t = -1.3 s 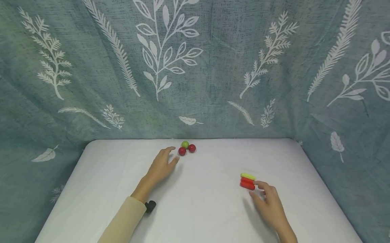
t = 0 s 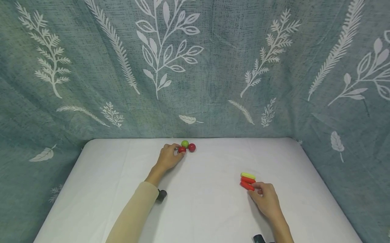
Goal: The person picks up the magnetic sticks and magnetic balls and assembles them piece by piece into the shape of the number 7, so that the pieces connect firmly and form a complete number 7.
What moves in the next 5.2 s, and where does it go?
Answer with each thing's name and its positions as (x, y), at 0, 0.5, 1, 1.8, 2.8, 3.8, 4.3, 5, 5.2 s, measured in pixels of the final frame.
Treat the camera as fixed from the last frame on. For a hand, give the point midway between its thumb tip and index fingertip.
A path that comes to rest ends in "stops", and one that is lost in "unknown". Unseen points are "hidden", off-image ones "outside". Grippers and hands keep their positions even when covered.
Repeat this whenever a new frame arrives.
red magnetic ball: (182, 150) (181, 151) (177, 166) (175, 178) stops
red magnetic stick: (247, 186) (246, 186) (233, 184) (205, 180) (190, 181) stops
left hand: (187, 149) (187, 150) (184, 164) (181, 175) (181, 178) (182, 179) stops
right hand: (253, 186) (252, 186) (239, 183) (211, 179) (196, 179) (195, 179) (195, 179) (197, 171) (200, 159)

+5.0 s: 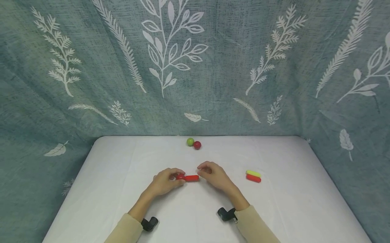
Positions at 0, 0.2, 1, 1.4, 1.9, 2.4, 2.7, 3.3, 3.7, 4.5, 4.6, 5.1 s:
red magnetic ball: (197, 145) (197, 145) (198, 144) (198, 145) (199, 147) (206, 157) (208, 165) (206, 176) stops
right hand: (202, 168) (206, 157) (202, 142) (201, 143) (203, 145) (210, 154) (212, 163) (210, 174) (209, 175) stops

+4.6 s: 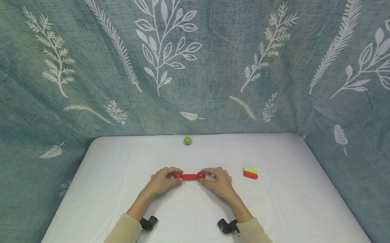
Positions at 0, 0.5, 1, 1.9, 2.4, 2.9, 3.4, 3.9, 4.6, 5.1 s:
red magnetic stick: (250, 175) (250, 175) (250, 175) (250, 175) (250, 175) (250, 175) (250, 176) (250, 176) (243, 179) (225, 185)
right hand: (205, 173) (204, 173) (205, 173) (223, 175) (251, 173) (255, 173) (256, 176) (256, 177) (248, 178) (231, 184)

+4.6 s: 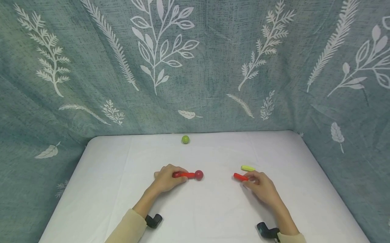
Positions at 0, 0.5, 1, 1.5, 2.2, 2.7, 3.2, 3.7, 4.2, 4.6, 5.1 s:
red magnetic stick: (241, 178) (224, 183) (206, 194) (192, 203) (187, 210) stops
right hand: (247, 177) (230, 183) (213, 192) (199, 201) (194, 205) (195, 205) (200, 201) (230, 190) (251, 177) (256, 172) (254, 166)

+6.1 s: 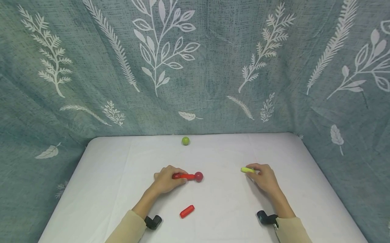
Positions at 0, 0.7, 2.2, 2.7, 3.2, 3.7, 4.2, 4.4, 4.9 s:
yellow magnetic stick: (248, 170) (239, 174) (203, 190) (199, 190) stops
right hand: (250, 167) (241, 172) (208, 187) (203, 188) stops

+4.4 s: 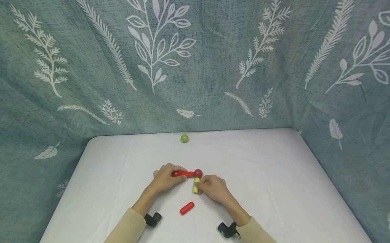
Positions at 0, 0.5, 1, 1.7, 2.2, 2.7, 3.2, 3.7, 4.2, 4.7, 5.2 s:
red magnetic stick: (187, 208) (187, 208) (187, 208) (188, 207) (188, 206) (190, 204) stops
left hand: (192, 173) (192, 173) (188, 180) (194, 205) (195, 206) (196, 203) (196, 200) (199, 198) (199, 198) (199, 199) (198, 202)

